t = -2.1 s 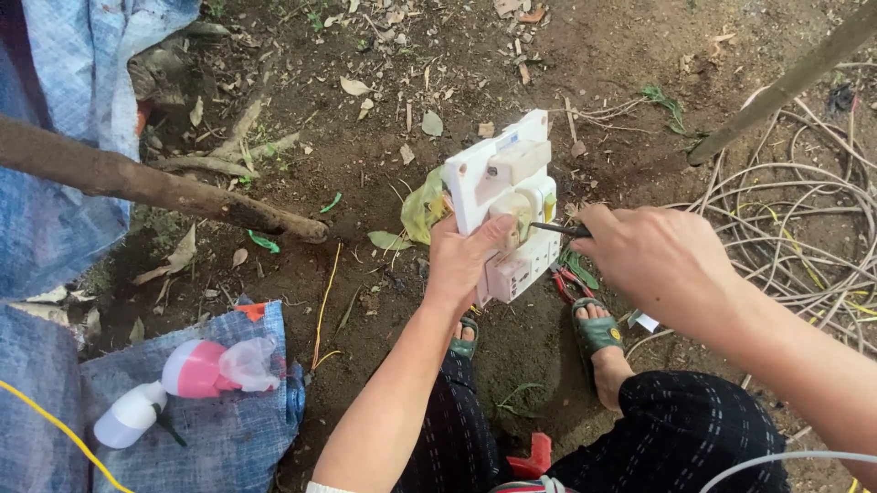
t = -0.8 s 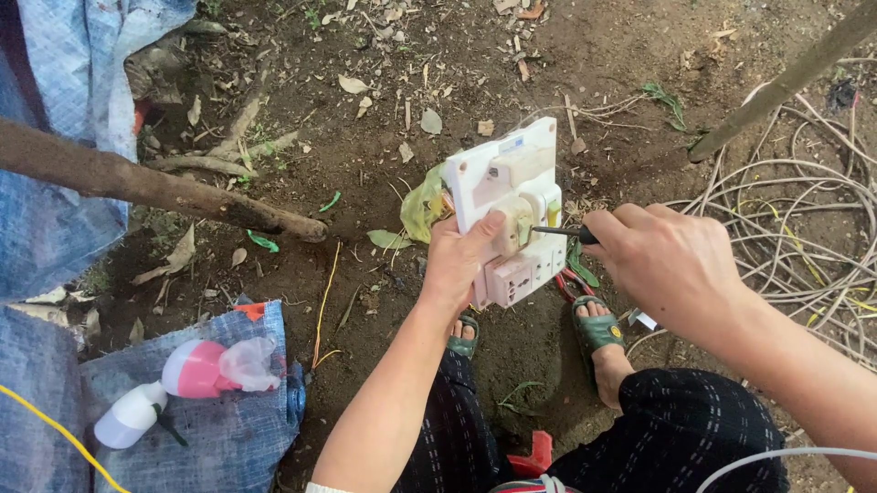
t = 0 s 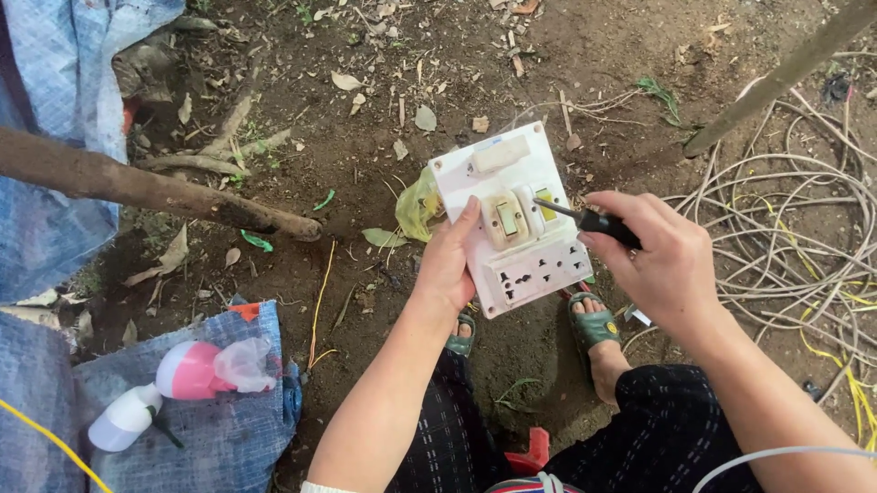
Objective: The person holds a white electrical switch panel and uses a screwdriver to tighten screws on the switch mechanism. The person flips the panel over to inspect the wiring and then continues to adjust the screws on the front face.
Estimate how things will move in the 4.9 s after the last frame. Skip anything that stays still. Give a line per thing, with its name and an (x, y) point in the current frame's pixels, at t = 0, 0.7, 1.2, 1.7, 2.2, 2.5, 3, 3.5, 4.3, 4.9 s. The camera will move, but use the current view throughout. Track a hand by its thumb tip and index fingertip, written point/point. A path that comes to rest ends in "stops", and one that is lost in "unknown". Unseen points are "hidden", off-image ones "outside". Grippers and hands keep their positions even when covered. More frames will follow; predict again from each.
black-handled screwdriver: (592, 220) (597, 222) (612, 210) (577, 190) (575, 196) (579, 197) (573, 197) (546, 166) (542, 175) (546, 179)
right hand: (585, 233)/(595, 198) (592, 228)/(602, 207) (614, 236)/(624, 202) (574, 200)/(585, 171) (569, 196)/(586, 177) (565, 199)/(587, 179) (553, 198)/(584, 171) (522, 174)/(548, 143) (525, 190)/(551, 151) (549, 187)/(540, 160)

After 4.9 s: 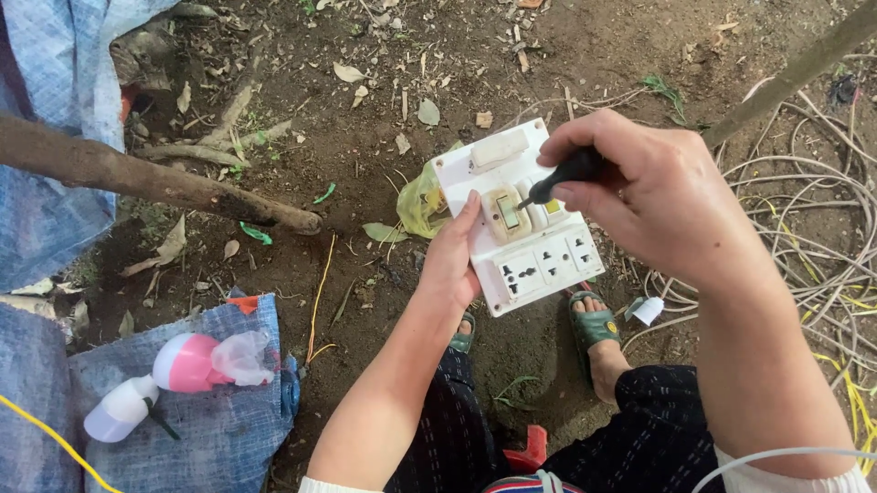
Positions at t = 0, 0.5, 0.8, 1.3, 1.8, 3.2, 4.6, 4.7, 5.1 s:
white electrical switch panel: (518, 216) (515, 216) (514, 215) (513, 213) (519, 212) (509, 203) stops
black-handled screwdriver: (556, 179) hidden hidden hidden (618, 204) (568, 208) hidden hidden hidden
left hand: (482, 193)/(497, 204) (479, 195)/(495, 206) (477, 194)/(497, 200) (475, 190)/(494, 195) (485, 218)/(498, 189) (478, 199)/(491, 188) (477, 194)/(494, 189) (479, 196)/(494, 190) (486, 199)/(499, 196)
right hand: (559, 188)/(551, 159) (572, 160)/(541, 150) (527, 207)/(534, 201) (519, 203)/(538, 202) (578, 200)/(582, 207) (545, 208)/(536, 204) (538, 241)/(549, 245) (537, 234)/(549, 242) (538, 218)/(543, 222)

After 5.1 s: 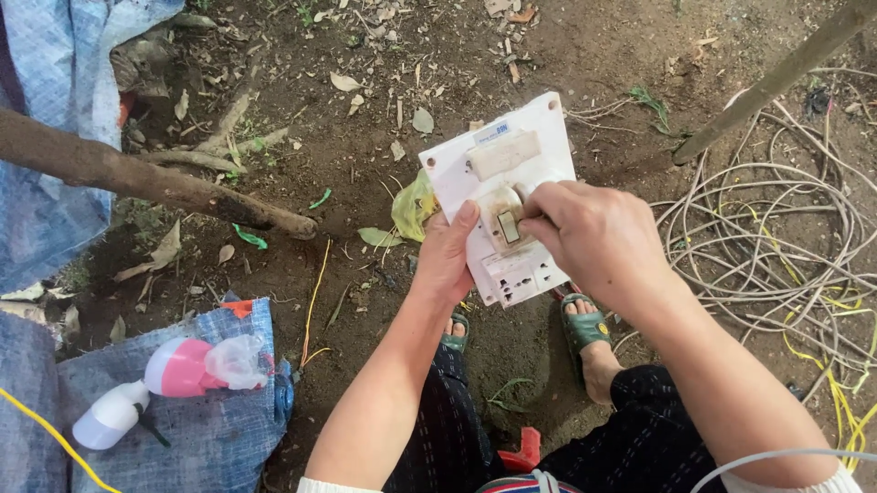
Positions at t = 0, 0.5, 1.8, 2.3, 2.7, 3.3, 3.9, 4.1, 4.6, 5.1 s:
white electrical switch panel: (506, 201) (521, 214) (520, 221) (521, 221) (520, 221) (500, 216) (518, 218) (506, 214) (498, 222) (497, 221)
black-handled screwdriver: hidden (563, 201) (570, 188) (567, 189) (557, 185) (545, 188) (554, 185) (558, 194) (557, 226) (556, 233)
right hand: (531, 217)/(535, 221) (541, 219)/(539, 205) (578, 157)/(582, 145) (575, 156)/(583, 149) (540, 202)/(540, 175) (510, 206)/(555, 168) (522, 199)/(563, 171) (556, 200)/(564, 181) (609, 242)/(560, 201) (591, 246)/(579, 239)

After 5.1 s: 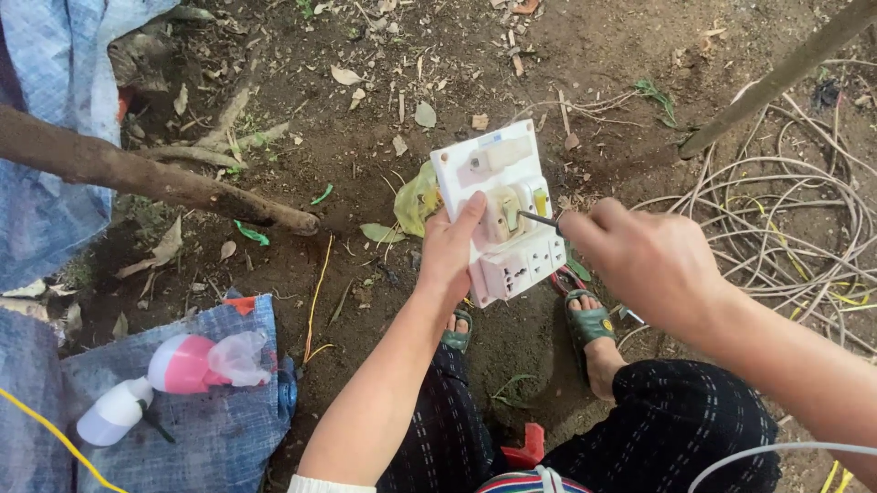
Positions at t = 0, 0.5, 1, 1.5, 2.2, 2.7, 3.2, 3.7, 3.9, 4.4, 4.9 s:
left hand: (481, 201)/(486, 203) (481, 203)/(490, 206) (483, 203)/(492, 207) (479, 203)/(486, 202) (480, 202)/(490, 201) (483, 202)/(490, 198) (481, 189)/(490, 206) (502, 196)/(506, 214) (504, 195)/(506, 214) (500, 198)/(502, 223) (501, 196)/(501, 215)
right hand: (597, 239)/(585, 232) (587, 234)/(593, 238) (610, 234)/(597, 236) (601, 245)/(590, 239) (566, 239)/(604, 232) (565, 233)/(597, 229) (593, 243)/(580, 229) (568, 254)/(567, 212) (593, 250)/(576, 231) (587, 240)/(568, 219) (571, 260)/(567, 222)

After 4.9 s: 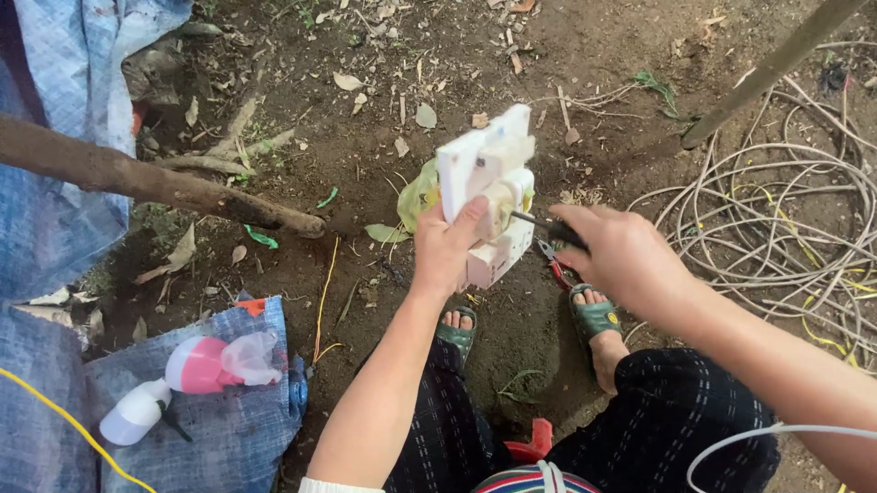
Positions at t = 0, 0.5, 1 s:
left hand: (488, 188)/(490, 207) (489, 196)/(491, 227) (500, 196)/(493, 228)
right hand: (563, 250)/(558, 213) (563, 245)/(547, 249) (552, 248)/(547, 233)

